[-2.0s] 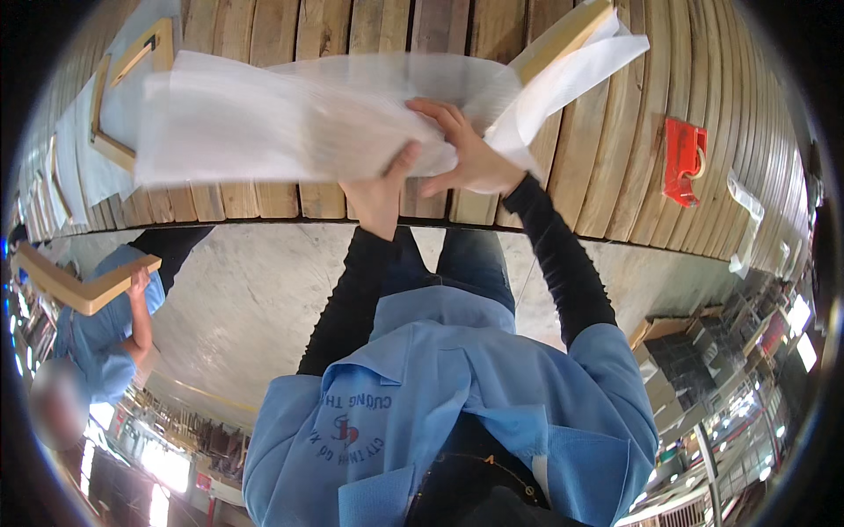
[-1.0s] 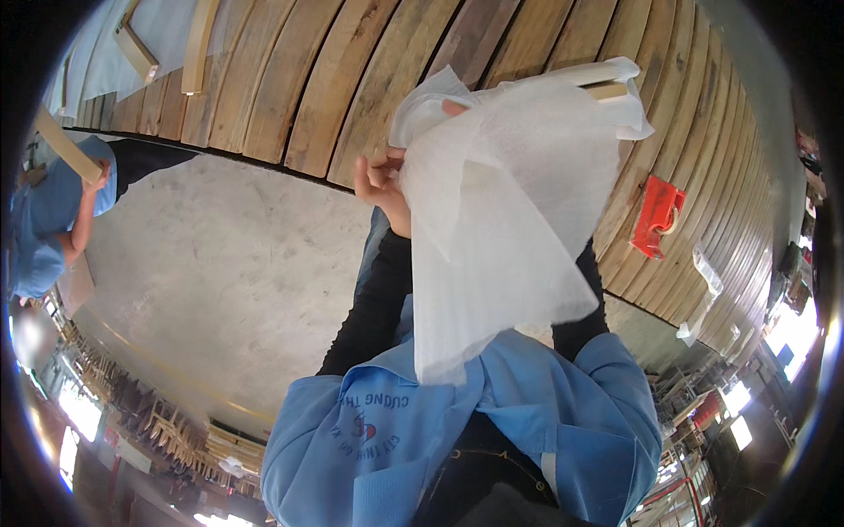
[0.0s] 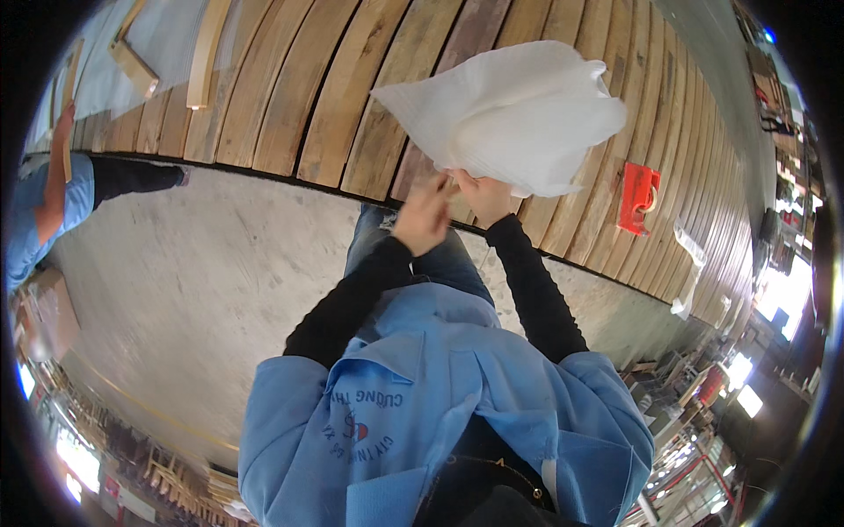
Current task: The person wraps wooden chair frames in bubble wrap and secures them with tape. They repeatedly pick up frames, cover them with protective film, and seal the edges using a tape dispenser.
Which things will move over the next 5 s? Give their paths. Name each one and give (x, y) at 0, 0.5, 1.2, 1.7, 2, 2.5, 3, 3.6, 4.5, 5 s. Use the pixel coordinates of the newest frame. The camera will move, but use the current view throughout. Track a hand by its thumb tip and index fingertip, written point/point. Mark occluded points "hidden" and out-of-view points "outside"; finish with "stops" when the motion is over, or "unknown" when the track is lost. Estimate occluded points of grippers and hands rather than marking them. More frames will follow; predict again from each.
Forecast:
L-shaped wooden frame in white wrap: (501, 132) (488, 111) (461, 122) (445, 120) (462, 125) (456, 119) (459, 110) (451, 103) (438, 140) (448, 129)
left hand: (446, 208)/(455, 187) (427, 155)/(456, 110) (419, 155)/(401, 111) (427, 147)/(410, 122) (453, 147)/(434, 122) (448, 144)/(438, 114) (434, 76)/(402, 50) (441, 91)/(401, 44) (348, 112)/(341, 106) (351, 100)/(348, 102)
right hand: (453, 174)/(468, 146) (466, 154)/(485, 120) (637, 214)/(632, 213) (624, 227)/(623, 234) (462, 201)/(468, 198) (470, 126)/(491, 92) (510, 133)/(509, 128) (503, 91)/(512, 93) (559, 180)/(558, 195) (571, 183)/(574, 182)

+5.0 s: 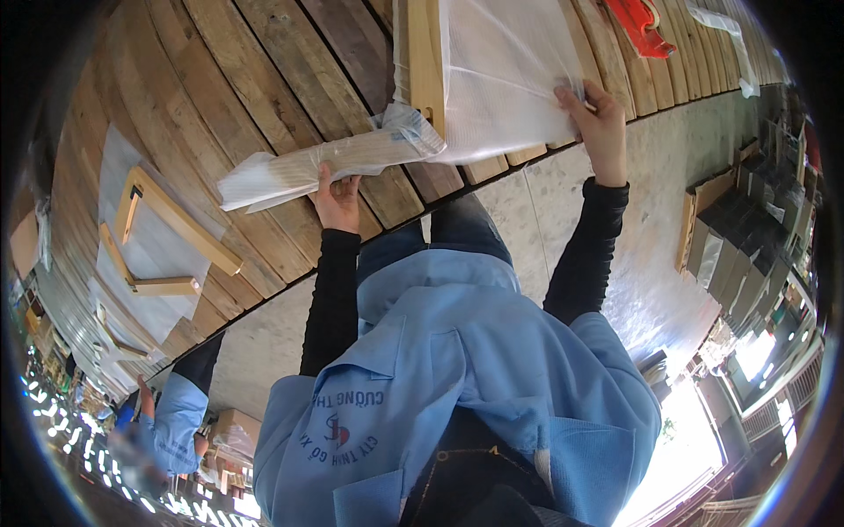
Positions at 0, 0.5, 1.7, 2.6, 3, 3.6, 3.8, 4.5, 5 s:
L-shaped wooden frame in white wrap: (411, 129) (363, 116) (353, 65) (365, 53) (376, 24) (420, 27) (433, 24) (427, 23) (424, 15)
left hand: (322, 168)/(324, 162) (351, 69)/(363, 69) (395, 104)/(362, 74) (416, 100)/(365, 56) (450, 49)/(414, 15) (393, 77)/(419, 12) (417, 79)/(441, 14) (392, 74)/(429, 2) (389, 71)/outside
right hand: (557, 92)/(561, 83) (308, 93)/(317, 80) (458, 51)/(397, 33) outside (457, 33)/outside (507, 40)/(516, 20) (640, 29)/(678, 32) (633, 69)/(618, 68) (562, 36)/(543, 39)

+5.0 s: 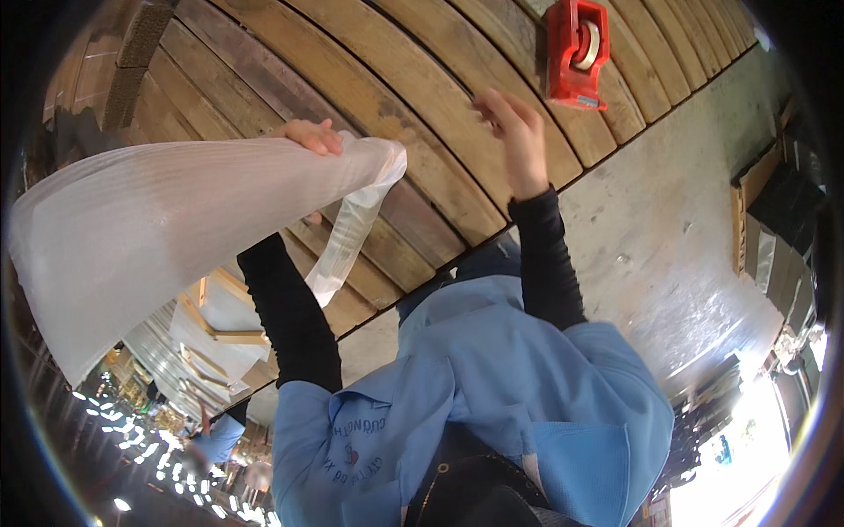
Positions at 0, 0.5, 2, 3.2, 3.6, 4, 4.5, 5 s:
L-shaped wooden frame in white wrap: (323, 171) (329, 174) (338, 296) (364, 262) (395, 207) (397, 205) (395, 198) (388, 207)
left hand: (318, 227)/(325, 154) (318, 233)/(329, 159) (235, 323)/(226, 286) (349, 273)/(315, 233) (380, 244)/(381, 212) (374, 244)/(377, 214) (375, 235)/(372, 201) (383, 236)/(380, 205)
right hand: (494, 93)/(480, 102) (384, 216)/(408, 215) (350, 260)/(349, 249) (373, 295)/(358, 259) (432, 221)/(433, 166) (611, 62)/(602, 65) (594, 110)/(598, 118) (388, 197)/(437, 217)

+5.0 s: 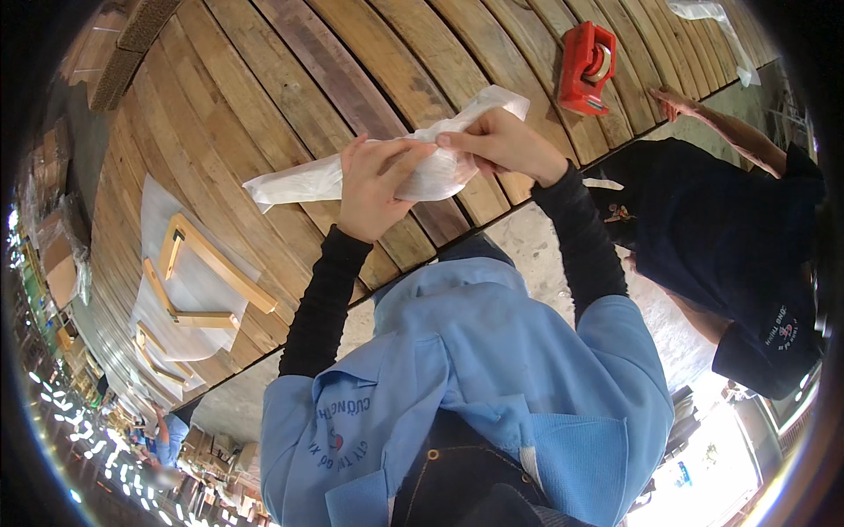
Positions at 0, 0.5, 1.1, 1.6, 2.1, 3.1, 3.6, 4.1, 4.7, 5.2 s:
L-shaped wooden frame in white wrap: (422, 161) (414, 98) (364, 40) stops
red tape dispenser: (587, 69) (587, 69) (585, 89) (395, 275) (297, 237) (289, 247) stops
L-shaped wooden frame with black bracket: (177, 316) (177, 316) (177, 316) (177, 316) (177, 316) (169, 350) (132, 366) (161, 361) (92, 270) (118, 241)
L-shaped wooden frame with black bracket: (186, 231) (186, 231) (186, 231) (186, 231) (186, 231) (186, 231) (186, 231) (186, 231) (180, 221) (217, 192)
left hand: (414, 186)/(430, 145) (406, 127)/(404, 61) (335, 157)/(326, 144) (369, 322)/(363, 315) (364, 375)/(362, 372) (157, 364)/(157, 346) (131, 380)/(123, 358) (158, 339)/(150, 336) (89, 281)/(92, 274) (116, 253)/(112, 254)
right hand: (442, 137)/(476, 166) (547, 124)/(565, 129) (569, 107)/(601, 125) (430, 275)/(470, 239) (328, 248)/(353, 235) (211, 345)/(194, 341) (142, 385)/(133, 357) (144, 347)/(153, 333) (175, 248)/(167, 224) (211, 231)/(210, 216)

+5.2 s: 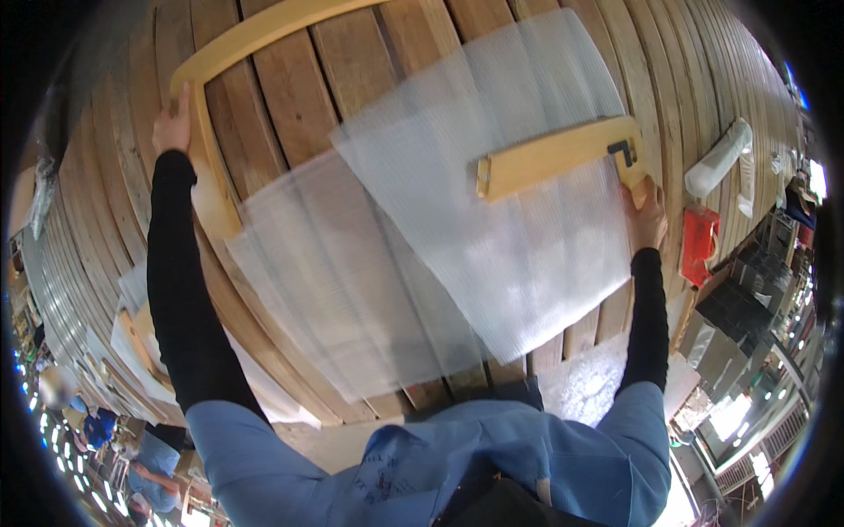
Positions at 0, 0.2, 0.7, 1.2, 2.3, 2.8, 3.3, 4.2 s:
L-shaped wooden frame with black bracket: (198, 76) (218, 180) stops
L-shaped wooden frame with black bracket: (620, 142) (679, 171) (620, 359) (599, 466) (643, 392) (558, 346) (593, 377) (555, 308)
translucent white wrap sheet: (343, 283) (343, 283) (343, 283) (369, 296) (366, 373) (336, 373) (370, 358) (437, 378)
left hand: (191, 91)/(167, 97) (289, 97)/(242, 58) (526, 453)/(526, 404) (457, 376)/(458, 352) (377, 424)/(373, 402) (321, 427)/(320, 406) (482, 389)/(477, 351) (461, 375)/(459, 366)
right hand: (627, 189)/(651, 178) (667, 225)/(700, 219) outside (659, 490)/(660, 483) (686, 360)/(689, 353) (536, 303)/(559, 283) (597, 329)/(603, 318) (597, 240)/(611, 234)

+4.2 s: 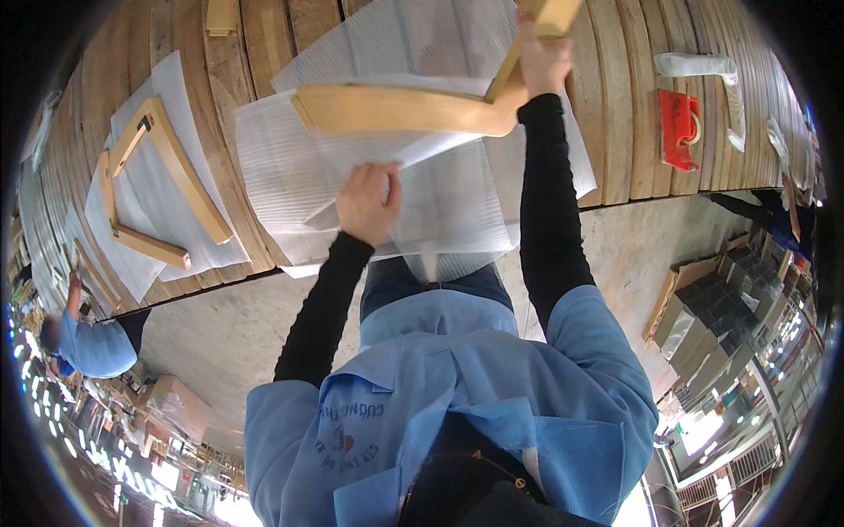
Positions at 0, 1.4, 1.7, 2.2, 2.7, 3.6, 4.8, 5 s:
L-shaped wooden frame with black bracket: (498, 112) (457, 103) (468, 100) (468, 92) (480, 103) (427, 244) (403, 185) (389, 197)
translucent white wrap sheet: (369, 184) (359, 143) (371, 131) (354, 134) (376, 172) (321, 241) (308, 240) (294, 240)
translucent white wrap sheet: (442, 53) (442, 53) (442, 53) (442, 53) (442, 53) (458, 125) (373, 161) (289, 187)
left hand: (395, 181)/(392, 166) (353, 119)/(330, 96) (384, 37)/(379, 22) (409, 120)/(415, 112) (428, 125)/(437, 85) (368, 279)/(388, 235) (356, 223)/(356, 187) (343, 221)/(336, 182)
right hand: (519, 20)/(545, 40) (449, 36)/(492, 25) (451, 23)/(488, 12) (461, 75)/(457, 59) (488, 151)/(476, 135) (434, 125)/(437, 97) (366, 147)/(353, 146) (416, 191)/(399, 182)

